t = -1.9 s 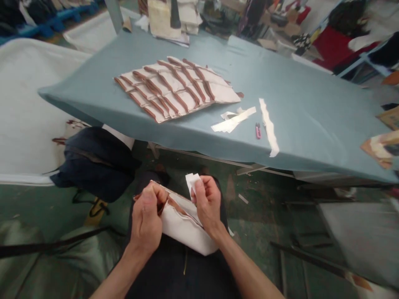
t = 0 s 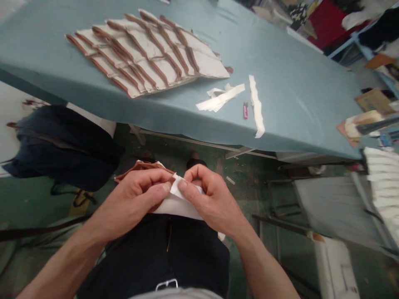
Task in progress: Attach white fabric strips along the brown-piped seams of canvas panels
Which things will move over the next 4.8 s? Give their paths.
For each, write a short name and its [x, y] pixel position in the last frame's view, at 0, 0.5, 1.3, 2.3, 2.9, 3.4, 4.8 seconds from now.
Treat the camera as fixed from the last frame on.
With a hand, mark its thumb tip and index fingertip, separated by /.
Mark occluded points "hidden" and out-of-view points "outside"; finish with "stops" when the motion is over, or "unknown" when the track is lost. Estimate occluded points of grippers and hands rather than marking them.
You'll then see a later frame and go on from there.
canvas pouch with brown piping: [167, 202] [164, 204] [155, 195] [164, 199] [168, 219] [167, 214] [166, 209]
short white fabric strip: [180, 188] [176, 188] [168, 190] [170, 190] [185, 228] [178, 224] [174, 228]
left hand: [175, 187]/[175, 196] [170, 186]/[171, 195] [165, 192]/[161, 196] [160, 187]/[160, 196] [166, 193]/[170, 207] [160, 193]/[166, 198] [152, 194]/[160, 207]
right hand: [175, 183]/[184, 189] [171, 185]/[182, 190] [164, 185]/[173, 191] [164, 177]/[175, 192] [169, 211]/[168, 173] [166, 199]/[189, 192] [179, 205]/[178, 211]

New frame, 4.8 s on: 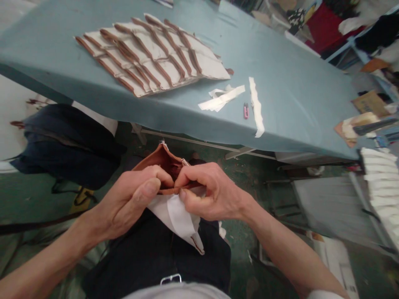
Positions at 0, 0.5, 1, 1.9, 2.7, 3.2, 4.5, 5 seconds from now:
canvas pouch with brown piping: [172, 199] [171, 199] [182, 200] [181, 199] [180, 204] [183, 209] [168, 213] [166, 218]
short white fabric strip: [180, 216] [173, 218] [181, 237] [151, 197] [146, 215] [146, 236] [124, 235] [121, 241]
left hand: [159, 185]/[166, 197] [172, 193]/[154, 203] [187, 205]/[158, 216] [156, 174]/[136, 175] [192, 171]/[183, 178] [191, 163]/[173, 178] [156, 181]/[180, 182] [159, 173]/[178, 169]
right hand: [185, 196]/[183, 201] [178, 194]/[181, 201] [180, 210]/[192, 209] [199, 187]/[204, 184] [190, 168]/[198, 170] [186, 182]/[208, 176] [180, 175]/[188, 179] [184, 178]/[190, 179]

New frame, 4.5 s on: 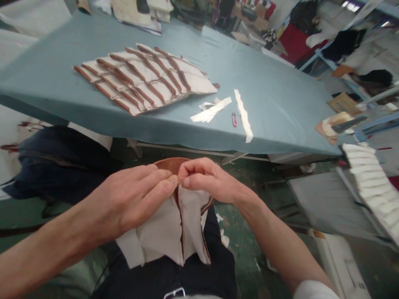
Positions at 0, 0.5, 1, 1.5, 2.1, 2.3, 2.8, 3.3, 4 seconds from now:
canvas pouch with brown piping: [170, 223] [168, 228] [168, 228] [177, 228] [185, 216] [184, 211] [191, 212] [178, 216] [184, 217]
short white fabric strip: [130, 248] [128, 253] [127, 261] [148, 255] [156, 248] [155, 244] hidden hidden hidden
left hand: [157, 194]/[178, 193] [159, 187]/[176, 181] [174, 191]/[161, 200] [187, 183]/[165, 202] [181, 184]/[164, 200] [167, 177]/[155, 193] [178, 179]/[181, 182] [187, 185]/[175, 192] [179, 183]/[164, 193]
right hand: [178, 187]/[185, 189] [182, 189]/[187, 189] [188, 199]/[189, 203] [188, 193]/[195, 199] [194, 191]/[202, 186] [199, 183]/[206, 182] [196, 192]/[209, 192] [182, 185]/[193, 183] [181, 187]/[189, 185]

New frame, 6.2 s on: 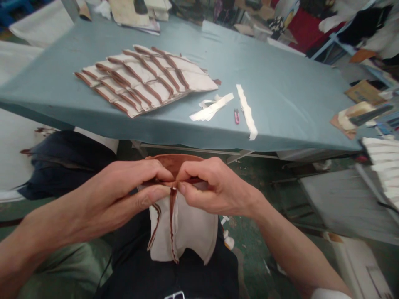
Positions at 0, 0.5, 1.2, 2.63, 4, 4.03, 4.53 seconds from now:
canvas pouch with brown piping: [182, 216] [175, 218] [171, 240] [197, 214] [182, 233] [181, 233] [176, 225]
right hand: [182, 188]/[189, 196] [186, 203]/[183, 208] [201, 191]/[213, 191] [192, 183]/[199, 186] [178, 203]/[190, 204] [178, 201]/[189, 203] [178, 188]/[188, 191]

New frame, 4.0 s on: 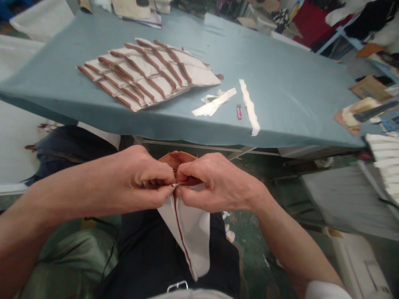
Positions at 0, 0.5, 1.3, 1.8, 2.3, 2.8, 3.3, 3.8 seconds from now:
canvas pouch with brown piping: [186, 220] [181, 213] [187, 209] [191, 212] [183, 215] [175, 215] [186, 213] [190, 212]
left hand: [166, 189]/[148, 201] [167, 175]/[162, 187] [168, 191]/[179, 194] [170, 188]/[187, 186] [170, 188]/[162, 205] [167, 194]/[149, 206] [185, 183]/[170, 204] [188, 178]/[169, 197]
right hand: [183, 191]/[194, 193] [183, 178]/[192, 181] [186, 189]/[199, 194] [188, 188]/[196, 188] [190, 197]/[191, 202] [182, 199]/[180, 204] [186, 193]/[198, 196] [192, 182]/[197, 192]

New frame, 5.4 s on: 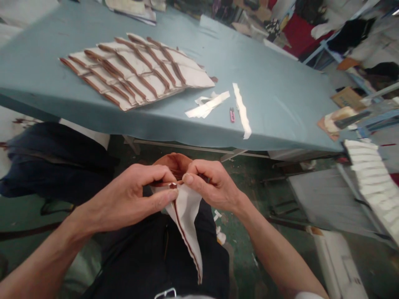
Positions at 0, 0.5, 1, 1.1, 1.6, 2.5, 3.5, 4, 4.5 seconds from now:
canvas pouch with brown piping: [183, 212] [176, 199] [184, 156] [185, 153] [186, 143] [187, 141] [188, 139] stops
short white fabric strip: hidden hidden hidden hidden [172, 148] [157, 125] hidden hidden hidden
curled white fabric strip: [203, 100] [203, 100] [203, 100] [203, 100] [203, 100] [215, 83] [249, 70] [280, 53] [331, 25]
left hand: [176, 190]/[168, 201] [180, 188]/[176, 201] [188, 151]/[185, 163] [188, 141]/[185, 151] [199, 112]/[200, 107] [201, 114]/[202, 116] [199, 115]/[200, 112] [198, 115]/[198, 112] [201, 108]/[197, 106]
right hand: [178, 177]/[193, 187] [170, 198]/[178, 180] [194, 143]/[195, 150] [201, 131]/[202, 139] [213, 100]/[214, 100] [215, 75]/[215, 84] [269, 47]/[264, 54] unknown

